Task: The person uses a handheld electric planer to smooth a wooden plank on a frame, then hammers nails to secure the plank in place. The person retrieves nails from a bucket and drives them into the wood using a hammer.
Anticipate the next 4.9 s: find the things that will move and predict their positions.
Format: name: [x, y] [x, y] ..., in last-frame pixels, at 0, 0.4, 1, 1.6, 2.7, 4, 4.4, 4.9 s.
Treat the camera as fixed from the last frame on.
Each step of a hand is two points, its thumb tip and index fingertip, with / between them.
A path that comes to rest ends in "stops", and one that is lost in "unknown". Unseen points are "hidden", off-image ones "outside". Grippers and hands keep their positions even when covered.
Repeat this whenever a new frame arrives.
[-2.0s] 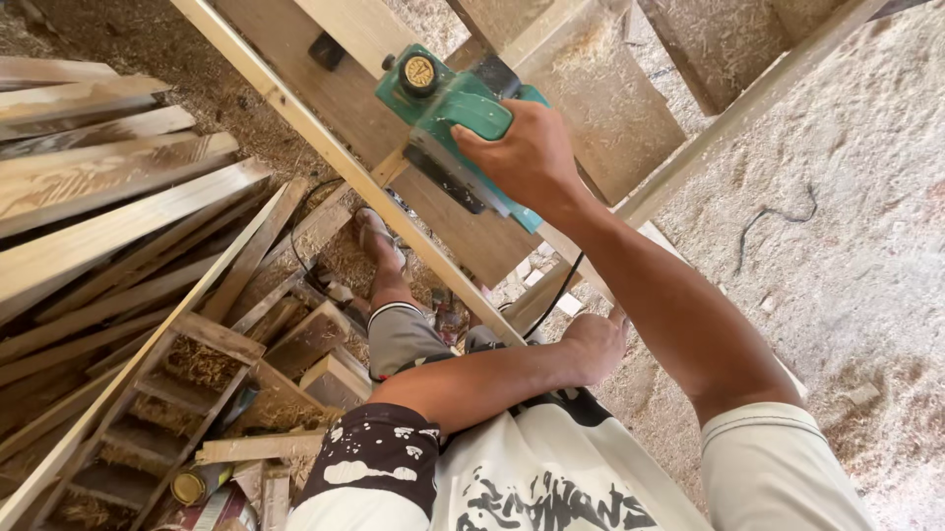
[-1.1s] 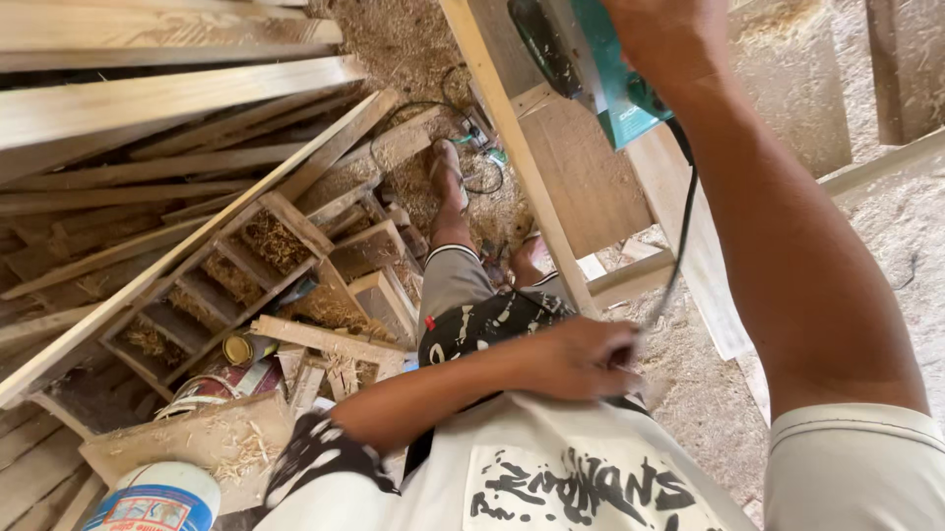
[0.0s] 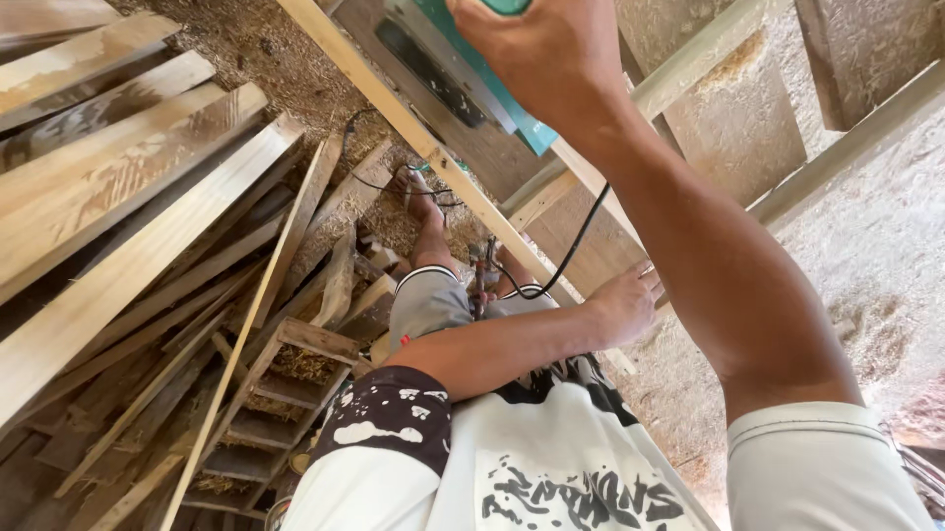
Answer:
left hand: [641, 325]/[642, 304] [636, 317]/[640, 302] [367, 214]/[380, 196] outside outside outside unknown

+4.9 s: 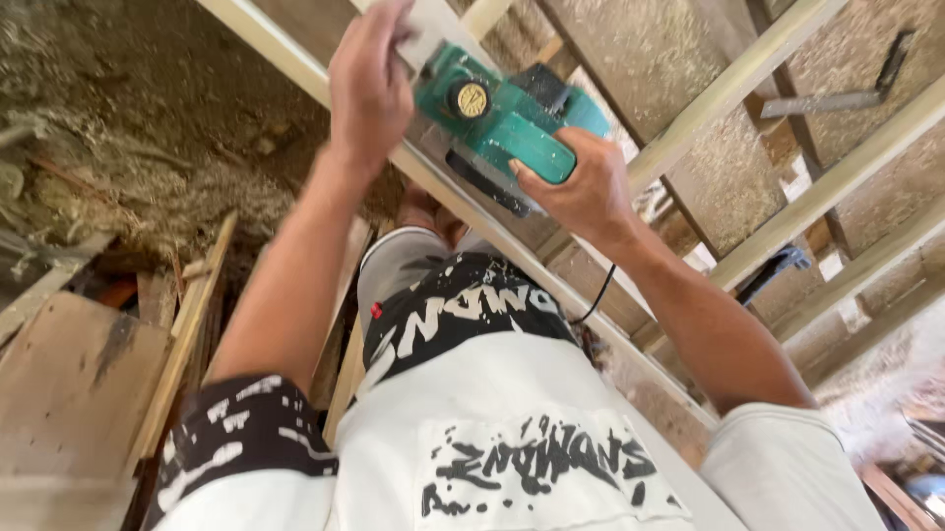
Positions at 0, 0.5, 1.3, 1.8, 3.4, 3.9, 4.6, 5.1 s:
green electric planer: [505, 130] [510, 133] outside outside outside outside outside [689, 313]
left hand: [404, 60]/[423, 33] [567, 252]/[578, 226] [524, 192]/[518, 189] [536, 164]/[550, 154] [541, 141]/[568, 124] [533, 140]/[550, 128] [434, 127]/[464, 86] [435, 144]/[421, 63]
right hand: [517, 169]/[540, 162] [514, 156]/[544, 152] outside outside outside unknown

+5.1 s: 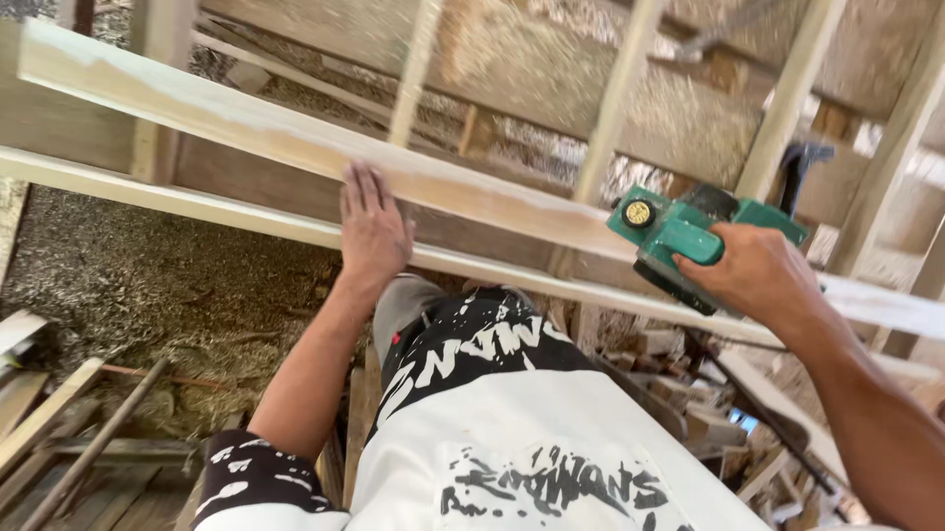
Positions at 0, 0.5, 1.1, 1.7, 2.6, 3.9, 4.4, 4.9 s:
green electric planer: [691, 243] [695, 299] [682, 329] [608, 345] [832, 319] [929, 429] outside outside
left hand: [410, 217]/[370, 166] [398, 225]/[356, 167] [390, 228]/[353, 173] [386, 222]/[352, 215] [539, 267]/[552, 217] [708, 345]/[687, 348] [669, 351]/[662, 357] [678, 394]/[673, 385]
right hand: [679, 261]/[705, 246] [654, 338]/[652, 327] [644, 360]/[644, 347] [576, 386]/[578, 381] [824, 328]/[822, 306] [930, 442]/[914, 440] outside outside

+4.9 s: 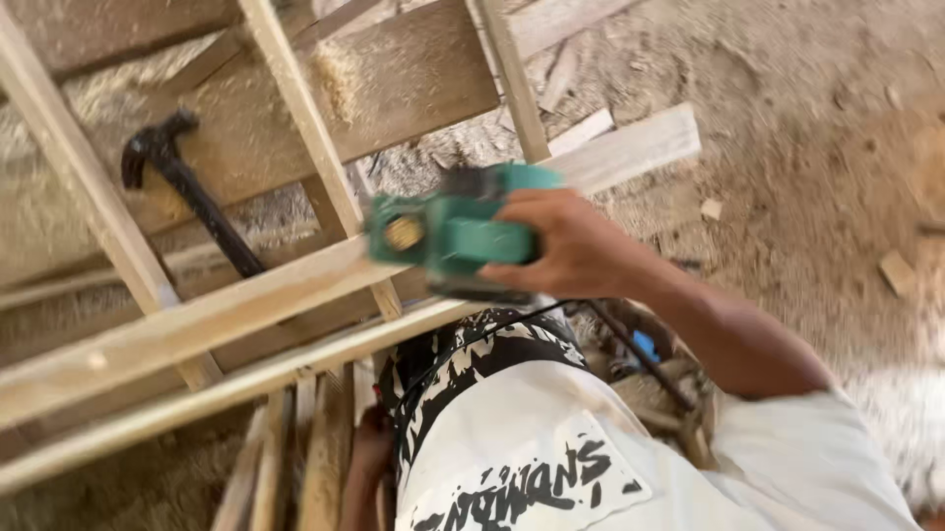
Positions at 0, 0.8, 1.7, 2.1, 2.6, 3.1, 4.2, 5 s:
green electric planer: [465, 236] [752, 131] [640, 146] [544, 176] [438, 211] [359, 244] [352, 240] [327, 249]
left hand: [386, 418]/[387, 406] [333, 285]/[265, 281] [345, 280]/[274, 278] [337, 290]/[279, 271] [344, 291]/[288, 264] [300, 298]/[248, 271] [414, 364]/[400, 364] [580, 221]/[564, 181]
right hand: [494, 281]/[503, 256] [794, 149]/[808, 135] [682, 167]/[692, 151] [577, 196]/[583, 174] [459, 229]/[463, 204] [366, 258]/[386, 237] [368, 261]/[385, 238] [331, 260]/[350, 236]

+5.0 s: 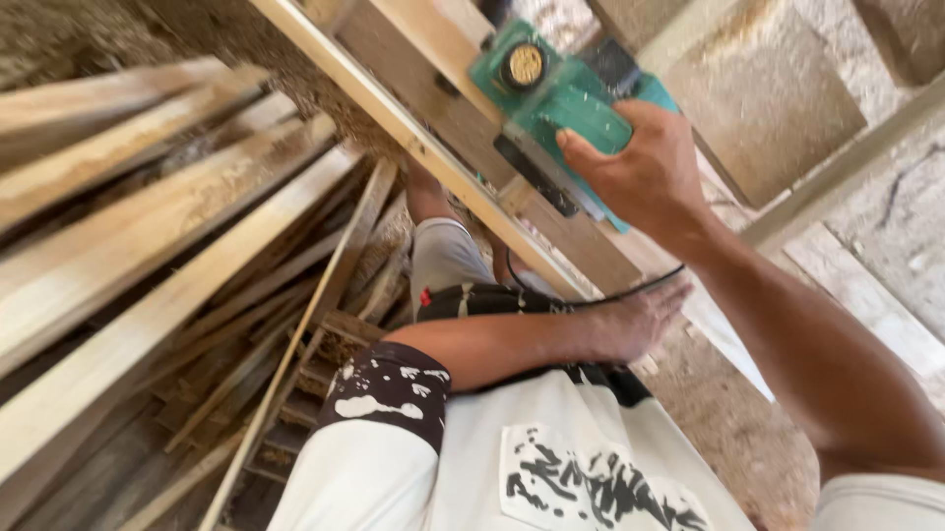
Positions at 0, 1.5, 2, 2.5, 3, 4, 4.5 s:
green electric planer: [569, 121] outside outside outside outside outside outside
left hand: [652, 337]/[681, 303] [589, 211]/[613, 164] [564, 206]/[592, 153] [562, 212]/[604, 169] outside outside outside
right hand: [563, 135]/[590, 140] outside outside outside outside outside outside

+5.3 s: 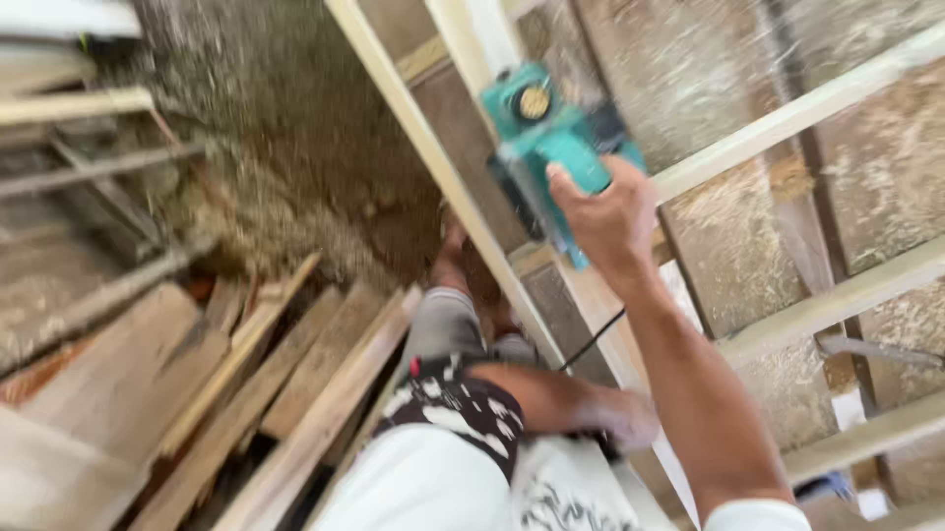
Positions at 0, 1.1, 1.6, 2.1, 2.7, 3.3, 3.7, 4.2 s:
green electric planer: [558, 159] outside [490, 11] outside [692, 355] [564, 513] [415, 464] [266, 351]
left hand: [632, 377]/[655, 358] [616, 310]/[633, 288] [629, 344]/[633, 338] [617, 343]/[647, 323] [484, 117]/[499, 55] [451, 130]/[501, 77] outside outside
right hand: [555, 169]/[578, 177] outside [494, 2]/[512, 32] outside [736, 393]/[726, 386] outside/[583, 528] [446, 486]/[442, 480] [255, 380]/[241, 375]

